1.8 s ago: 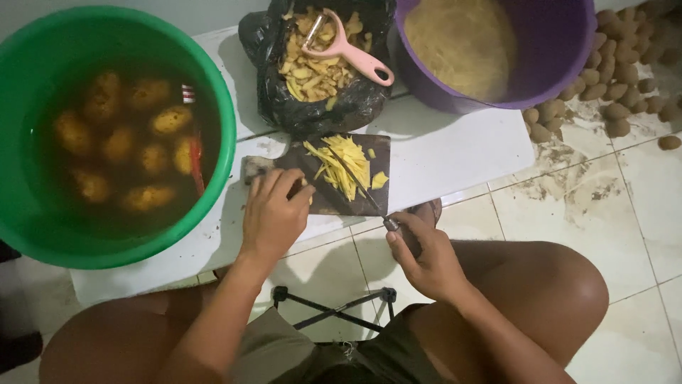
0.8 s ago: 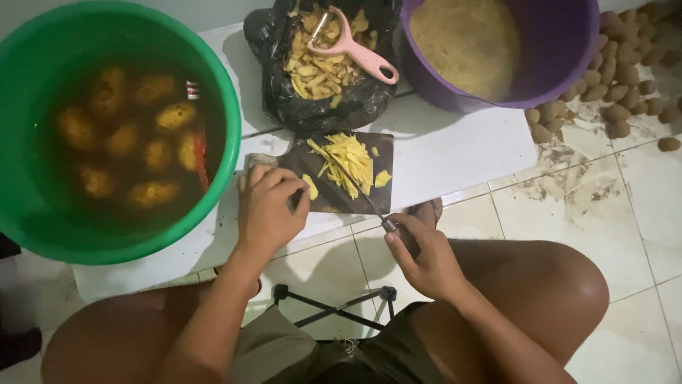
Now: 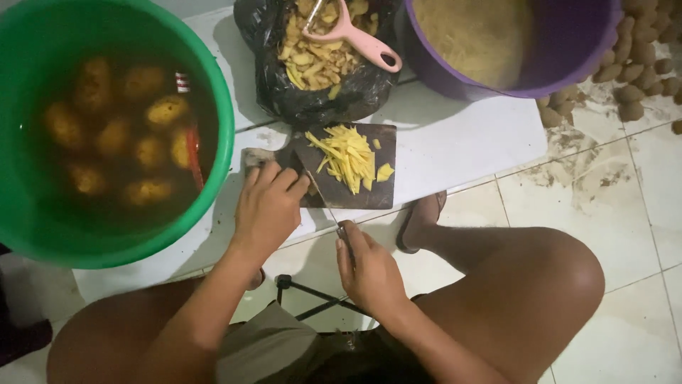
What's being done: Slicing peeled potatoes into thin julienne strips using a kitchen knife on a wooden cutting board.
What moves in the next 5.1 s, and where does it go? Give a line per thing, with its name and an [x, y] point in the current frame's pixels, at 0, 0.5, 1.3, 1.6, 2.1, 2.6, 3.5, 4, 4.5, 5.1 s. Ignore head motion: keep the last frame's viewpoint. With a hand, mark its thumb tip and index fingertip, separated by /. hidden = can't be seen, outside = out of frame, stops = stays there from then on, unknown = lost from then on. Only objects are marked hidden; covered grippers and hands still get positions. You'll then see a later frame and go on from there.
kitchen knife: [332, 215] [334, 215] [332, 216] [332, 216] [349, 230] [337, 229] [341, 229] [335, 229] stops
right hand: [341, 244]/[343, 225] [340, 246]/[343, 225] [338, 244]/[339, 237] [338, 245]/[340, 229] [356, 261]/[357, 247] [344, 261]/[347, 245] [349, 263]/[352, 246] [343, 262]/[344, 249] stops

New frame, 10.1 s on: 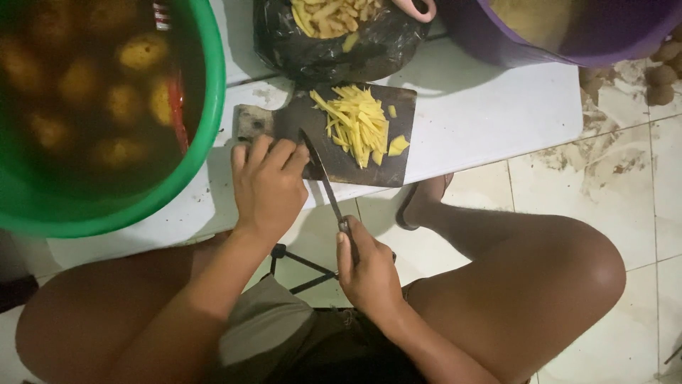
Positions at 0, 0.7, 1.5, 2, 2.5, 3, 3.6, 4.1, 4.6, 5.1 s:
kitchen knife: [335, 206] [335, 212] [334, 208] [337, 189] [346, 185] [351, 186] [358, 182] [352, 185] [368, 199] [359, 206]
left hand: [281, 164]/[302, 152] [278, 164]/[298, 159] [288, 156]/[296, 160] [295, 154]/[295, 154] [307, 185]/[307, 148] [329, 187]/[322, 130] [319, 194]/[319, 154] [327, 198]/[321, 136] [323, 162]/[320, 121] [326, 162]/[321, 111]
right hand: [342, 238]/[340, 226] [343, 246]/[343, 230] [340, 241]/[341, 225] [343, 220]/[347, 194] [359, 221]/[359, 197] [365, 222]/[363, 200] [372, 220]/[373, 198] [370, 223]/[367, 201] [385, 239]/[386, 211] [374, 239]/[372, 215]

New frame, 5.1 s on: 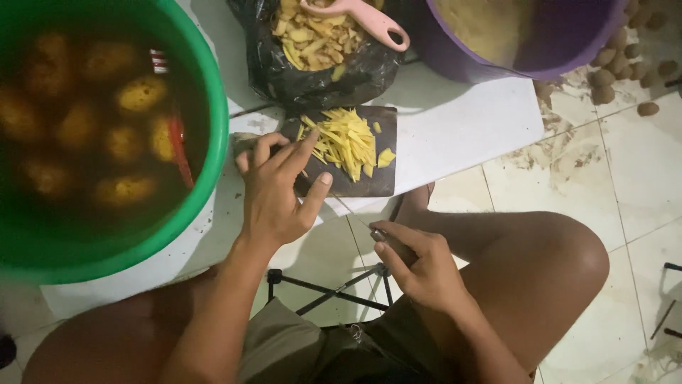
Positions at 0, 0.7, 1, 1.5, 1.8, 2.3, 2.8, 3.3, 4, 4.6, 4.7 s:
kitchen knife: [360, 219] [397, 203] [422, 200] [422, 194] [424, 193] [423, 194] [424, 193] [432, 191] [449, 194] [461, 207] [462, 207]
pile of julienned potato strips: [344, 141] [344, 141] [352, 140] [352, 139] [352, 139] [352, 140] [355, 139] [354, 137] [359, 133] [372, 134] [376, 137]
left hand: [328, 180]/[318, 134] [326, 160]/[329, 145] [347, 166]/[352, 164] [330, 158]/[337, 165] [330, 167]/[333, 163] [334, 162]/[329, 148] [330, 153]/[332, 152] [368, 180]/[372, 156] [379, 159]/[363, 152] [375, 157]/[368, 150] [375, 157]/[371, 149]
right hand: [378, 248]/[373, 226] [417, 233]/[405, 211] [439, 228]/[427, 202] [440, 224]/[427, 199] [440, 225]/[431, 198] [440, 226]/[430, 198] [440, 225]/[430, 197] [445, 221]/[440, 197] [463, 228]/[457, 205] [473, 238]/[466, 212] [473, 238]/[466, 211]

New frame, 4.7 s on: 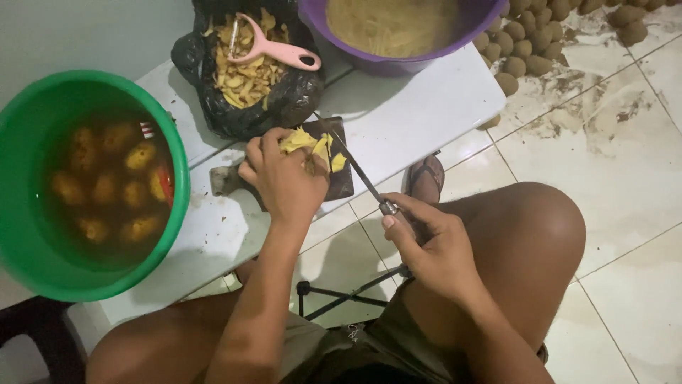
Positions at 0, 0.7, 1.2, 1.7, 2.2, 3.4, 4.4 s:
kitchen knife: [375, 192] [364, 196] [356, 202] [352, 201] [346, 209] stops
half-moon potato slice: hidden hidden [290, 139] [285, 147] [286, 143] [279, 135] [278, 133]
left hand: [313, 163]/[309, 157] [292, 158]/[290, 153] [288, 152]/[285, 148] [279, 159]/[275, 154] [282, 157]/[277, 152] [274, 149]/[271, 145] [277, 147]/[272, 144]
right hand: [390, 218]/[382, 195] [383, 223]/[376, 202] [377, 223]/[368, 206] [373, 230]/[367, 211] [369, 235]/[359, 217] [371, 235]/[367, 216] [364, 232]/[359, 211]

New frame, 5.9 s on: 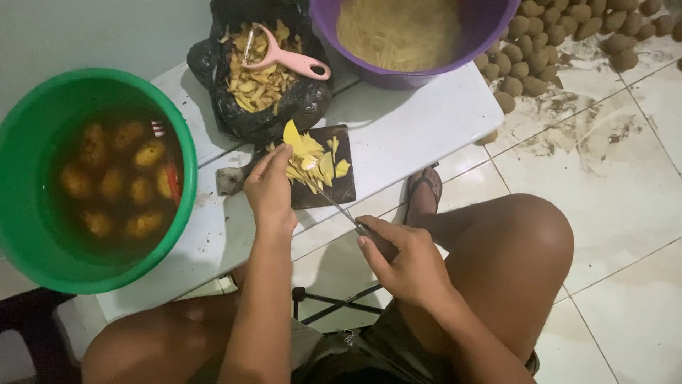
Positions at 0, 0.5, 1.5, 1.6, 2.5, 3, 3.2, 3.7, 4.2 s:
kitchen knife: [346, 213] [355, 208] [317, 219] [305, 220] [310, 213] [305, 219] [309, 217] [318, 211] [326, 210]
half-moon potato slice: [291, 134] [290, 135] [240, 188] [241, 191] [261, 188] [274, 193] stops
left hand: [294, 145]/[289, 145] [292, 148]/[288, 147] [236, 199]/[230, 191] [235, 201]/[219, 190] [255, 200]/[249, 192] [271, 203]/[268, 199] [272, 205]/[268, 199] [272, 205]/[269, 199] [267, 201]/[262, 195]
right hand: [363, 240]/[361, 217] [367, 234]/[367, 216] [335, 243]/[329, 226] [322, 245]/[318, 229] [319, 238]/[321, 223] [314, 246]/[318, 229] [318, 242]/[320, 226] [335, 232]/[330, 220] [344, 229]/[331, 221]

